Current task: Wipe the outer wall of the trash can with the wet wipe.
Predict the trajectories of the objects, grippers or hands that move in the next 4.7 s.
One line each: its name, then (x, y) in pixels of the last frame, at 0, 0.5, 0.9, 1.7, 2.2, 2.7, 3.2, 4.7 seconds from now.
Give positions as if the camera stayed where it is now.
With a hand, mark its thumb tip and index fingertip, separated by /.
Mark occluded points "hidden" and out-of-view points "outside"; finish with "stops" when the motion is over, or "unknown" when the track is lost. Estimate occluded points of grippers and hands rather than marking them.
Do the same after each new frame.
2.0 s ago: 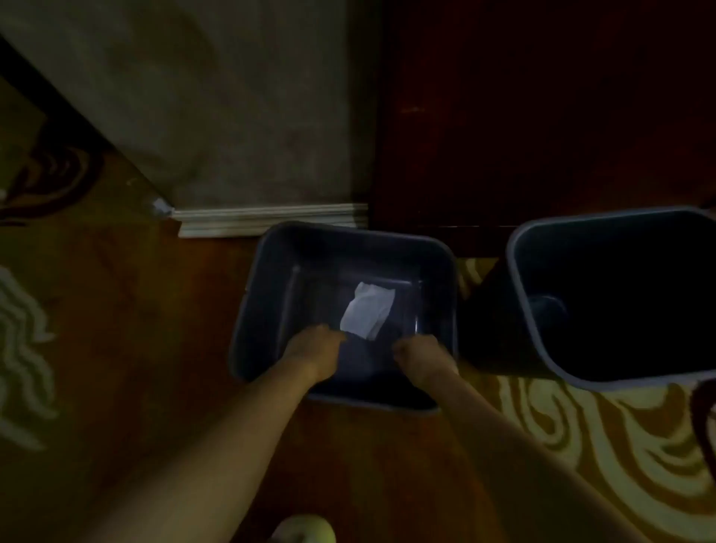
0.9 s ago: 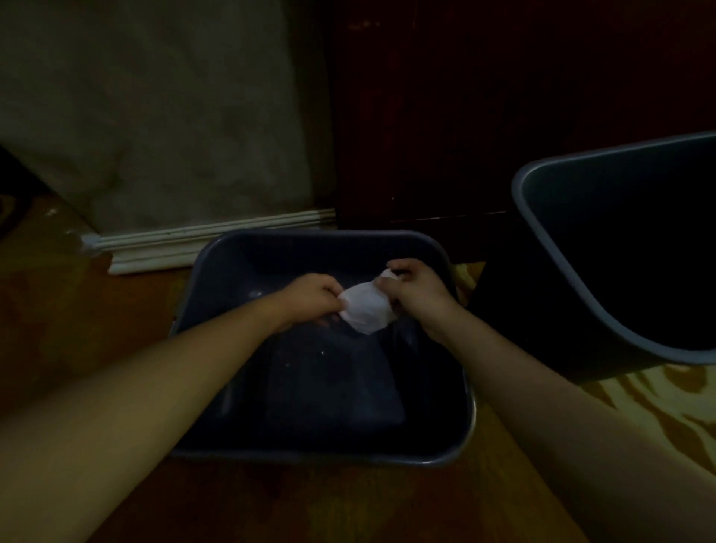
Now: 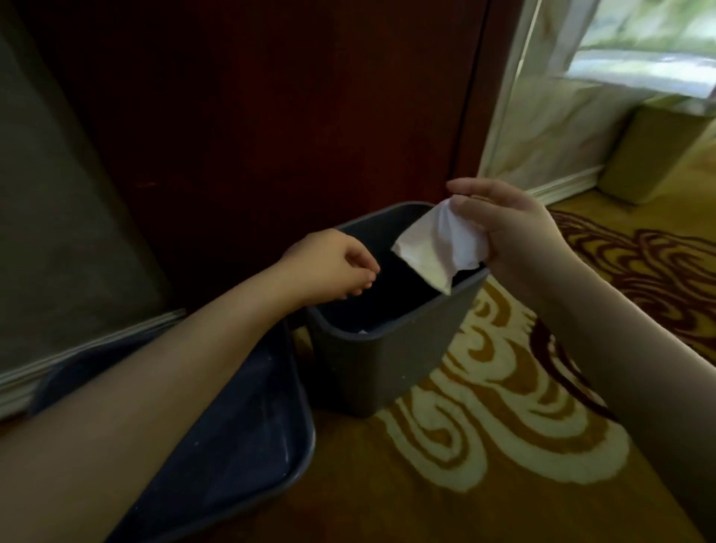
white wet wipe: (440, 245) (520, 305) (527, 280) (430, 302) (471, 276) (547, 353) (444, 342) (513, 348)
gray plastic trash can: (392, 313) (382, 308) (397, 329) (442, 378) (430, 376) (428, 368) (433, 371) (438, 365)
left hand: (376, 273)/(383, 269) (445, 303)/(439, 319) (414, 251)/(422, 264) (405, 296)/(421, 300) (405, 286)/(426, 297) (397, 282)/(417, 290) (392, 285)/(411, 293) (411, 281)/(428, 293)
right hand: (451, 199)/(446, 184) (548, 290)/(533, 264) (548, 265)/(546, 238) (415, 344)/(394, 317) (453, 294)/(455, 268) (523, 358)/(528, 338) (431, 359)/(434, 329) (518, 339)/(520, 337)

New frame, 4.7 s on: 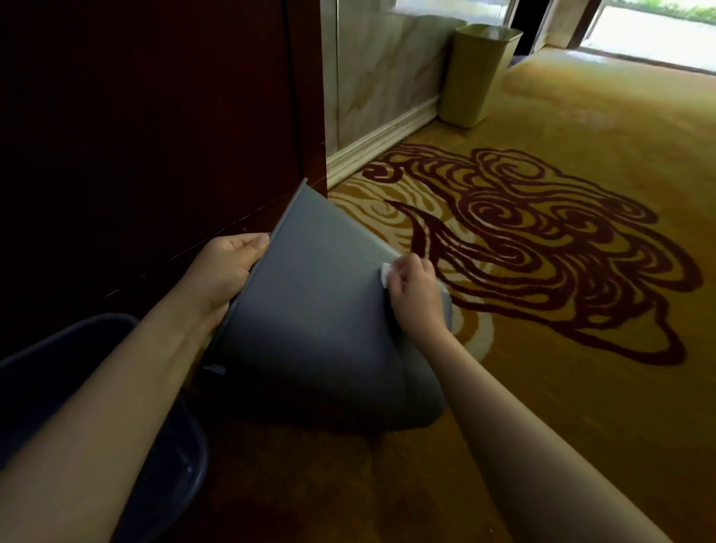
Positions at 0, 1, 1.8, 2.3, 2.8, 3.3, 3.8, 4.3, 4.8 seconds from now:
white wet wipe: (387, 274) (460, 369) (303, 307) (450, 355) (391, 268) (435, 296) (455, 298) (416, 240) (324, 243)
gray plastic trash can: (330, 313) (335, 317) (333, 316) (330, 316) (328, 315) (335, 320) (335, 308) (325, 276) (317, 291)
left hand: (267, 233)/(287, 240) (272, 230)/(294, 238) (271, 236)/(293, 240) (264, 240)/(285, 243) (264, 238)/(288, 245) (258, 217)/(279, 236) (328, 181)/(333, 174) (256, 243)/(258, 203) (231, 304)/(242, 252)
right hand: (390, 265)/(392, 263) (466, 365)/(463, 367) (310, 300)/(310, 293) (456, 350)/(455, 350) (398, 260)/(399, 258) (441, 292)/(442, 285) (461, 291)/(464, 286) (423, 238)/(428, 226) (327, 259)/(331, 226)

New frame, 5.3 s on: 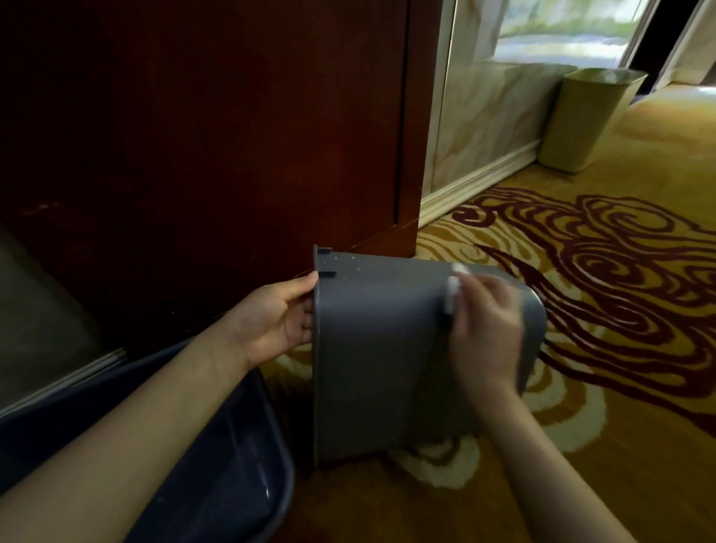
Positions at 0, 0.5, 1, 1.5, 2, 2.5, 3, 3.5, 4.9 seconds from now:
white wet wipe: (454, 288) (435, 301) (315, 330) (513, 311) (303, 328) (401, 330) (321, 342) (334, 318) (491, 323)
gray plastic trash can: (416, 349) (415, 358) (418, 356) (412, 359) (425, 375) (434, 378) (438, 380) (446, 383) (434, 372)
left hand: (321, 272)/(346, 280) (314, 284)/(342, 292) (314, 282)/(345, 291) (317, 291)/(340, 289) (299, 283)/(338, 305) (315, 304)/(345, 310) (316, 307)/(351, 321) (322, 306)/(355, 314) (332, 271)/(348, 281)
right hand: (461, 293)/(457, 276) (443, 305)/(440, 284) (313, 346)/(312, 322) (519, 312)/(519, 301) (315, 332)/(299, 312) (409, 334)/(394, 330) (341, 355)/(310, 346) (355, 323)/(325, 310) (489, 328)/(485, 322)

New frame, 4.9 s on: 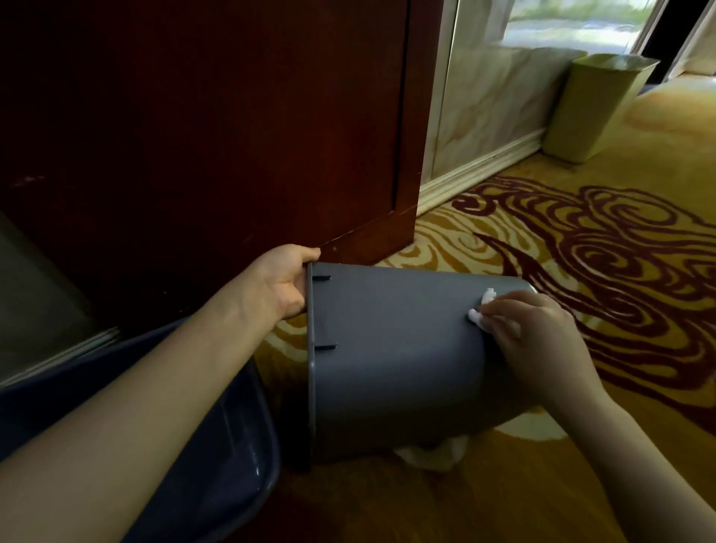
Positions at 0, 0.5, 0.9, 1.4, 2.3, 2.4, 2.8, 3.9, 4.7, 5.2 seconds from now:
white wet wipe: (482, 309) (326, 263) (426, 288) (331, 297) (333, 367) (348, 367) (336, 356) (477, 290) (427, 257) (452, 296)
gray plastic trash can: (423, 356) (391, 333) (395, 334) (404, 346) (402, 335) (408, 335) (411, 331) (416, 338) (411, 346) (407, 352)
left hand: (324, 253)/(339, 264) (304, 241)/(342, 255) (313, 244)/(350, 260) (318, 255)/(357, 274) (316, 248)/(345, 263) (320, 249)/(349, 265) (323, 245)/(351, 261) (331, 250)/(357, 263) (326, 262)/(350, 276) (318, 273)/(342, 285)
right hand: (479, 314)/(476, 308) (323, 270)/(322, 264) (424, 291)/(422, 285) (334, 305)/(326, 303) (339, 387)/(330, 383) (358, 390)/(348, 384) (344, 374)/(337, 365) (480, 297)/(479, 290) (433, 267)/(429, 259) (458, 279)/(459, 275)

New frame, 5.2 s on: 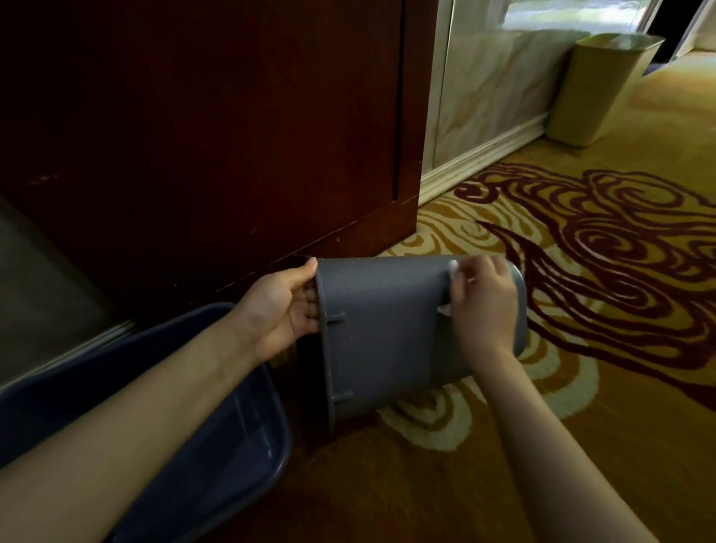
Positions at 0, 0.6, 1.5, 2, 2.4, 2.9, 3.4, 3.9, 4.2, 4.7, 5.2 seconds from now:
white wet wipe: (452, 280) (461, 263) (389, 268) (382, 308) (455, 309) (417, 276) (446, 298) (482, 327) (379, 271) (491, 357) (464, 339)
gray plastic trash can: (408, 334) (400, 339) (381, 275) (379, 297) (385, 294) (399, 291) (398, 290) (396, 293) (401, 290) (396, 292) (381, 287)
left hand: (321, 260)/(345, 271) (310, 274)/(335, 284) (310, 239)/(330, 247) (317, 264)/(340, 279) (330, 264)/(355, 277) (347, 268)/(372, 284) (347, 260)/(370, 273) (343, 257)/(365, 273) (353, 253)/(378, 272) (341, 251)/(365, 268) (364, 218)/(374, 226)
right hand: (458, 263)/(458, 260) (468, 261)/(470, 257) (399, 237)/(389, 229) (387, 305)/(385, 300) (463, 304)/(459, 303) (423, 275)/(424, 256) (456, 291)/(455, 270) (491, 329)/(488, 322) (388, 277)/(382, 259) (499, 353)/(499, 338) (467, 340)/(462, 335)

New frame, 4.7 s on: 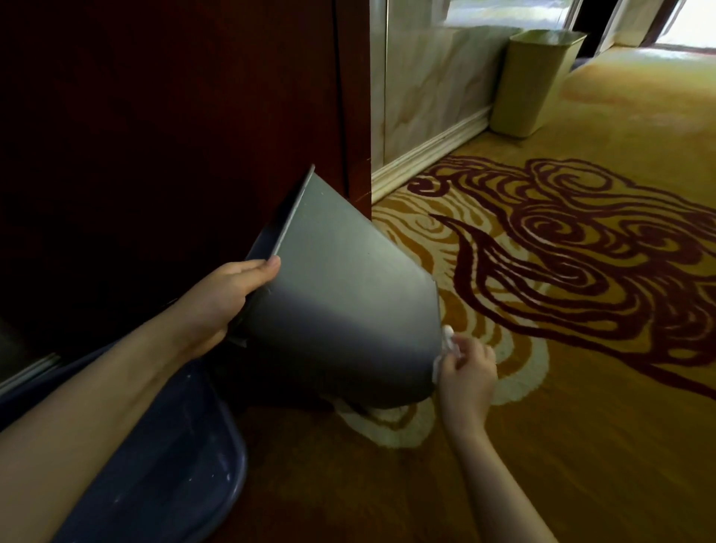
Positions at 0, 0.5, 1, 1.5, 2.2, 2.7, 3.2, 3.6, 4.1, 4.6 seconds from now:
white wet wipe: (445, 350) (418, 336) (404, 287) (309, 251) (453, 307) (298, 248) (452, 254) (403, 244) (500, 356) (424, 234)
gray plastic trash can: (341, 297) (328, 292) (356, 282) (369, 325) (366, 327) (378, 331) (370, 337) (370, 320) (366, 309) (367, 326)
left hand: (279, 258)/(306, 274) (303, 221)/(316, 229) (291, 286)/(297, 247) (291, 327)/(304, 285) (296, 320)/(308, 283) (309, 321)/(322, 279) (299, 328)/(307, 285) (296, 322)/(300, 276) (284, 311)/(296, 268) (279, 341)/(306, 289)
right hand: (452, 346)/(452, 331) (421, 336)/(416, 331) (408, 278)/(406, 268) (311, 265)/(314, 228) (461, 304)/(464, 296) (300, 262)/(302, 240) (460, 260)/(459, 250) (410, 249)/(410, 222) (500, 363)/(504, 353) (432, 236)/(429, 224)

